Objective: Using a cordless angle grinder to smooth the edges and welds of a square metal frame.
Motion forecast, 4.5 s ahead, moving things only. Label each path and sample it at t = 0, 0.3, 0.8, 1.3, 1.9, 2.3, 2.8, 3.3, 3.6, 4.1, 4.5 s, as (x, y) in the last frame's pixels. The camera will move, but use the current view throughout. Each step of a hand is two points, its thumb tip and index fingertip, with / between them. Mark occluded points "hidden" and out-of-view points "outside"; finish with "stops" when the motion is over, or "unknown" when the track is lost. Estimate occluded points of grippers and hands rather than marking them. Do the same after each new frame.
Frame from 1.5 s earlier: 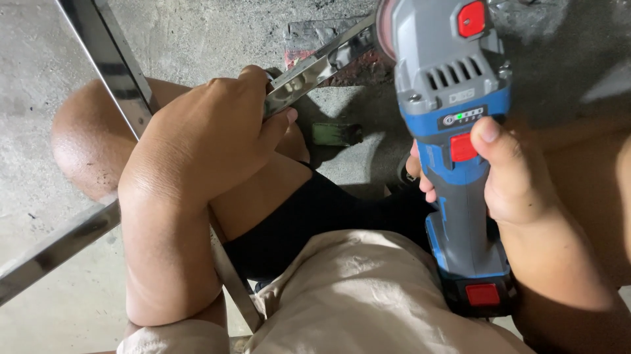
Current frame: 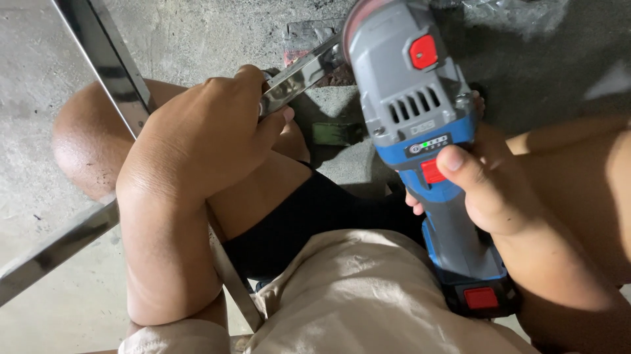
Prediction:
blue and grey cordless angle grinder: (432, 161) (444, 151) (431, 162) (453, 142) (447, 147) (422, 167) (467, 133) (451, 144) (459, 138) (458, 141) (443, 152)
right hand: (445, 159)/(409, 140) (459, 148)/(417, 132) (446, 159)/(411, 139) (470, 137)/(424, 129) (466, 143)/(419, 131) (442, 162)/(402, 145) (491, 127)/(431, 119) (472, 140)/(421, 124) (479, 133)/(424, 128) (478, 137)/(425, 115) (464, 148)/(418, 128)

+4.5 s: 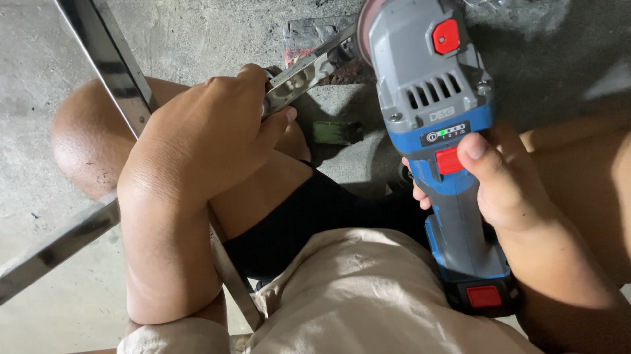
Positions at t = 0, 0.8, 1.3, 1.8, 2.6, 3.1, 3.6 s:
blue and grey cordless angle grinder: (447, 150) (482, 135) (460, 143) (467, 134) (449, 147) (458, 138) (459, 137)
right hand: (468, 146)/(421, 127) (506, 129)/(438, 122) (479, 139)/(428, 120) (489, 130)/(430, 117) (466, 145)/(420, 122) (476, 135)/(425, 119) (479, 134)/(425, 122)

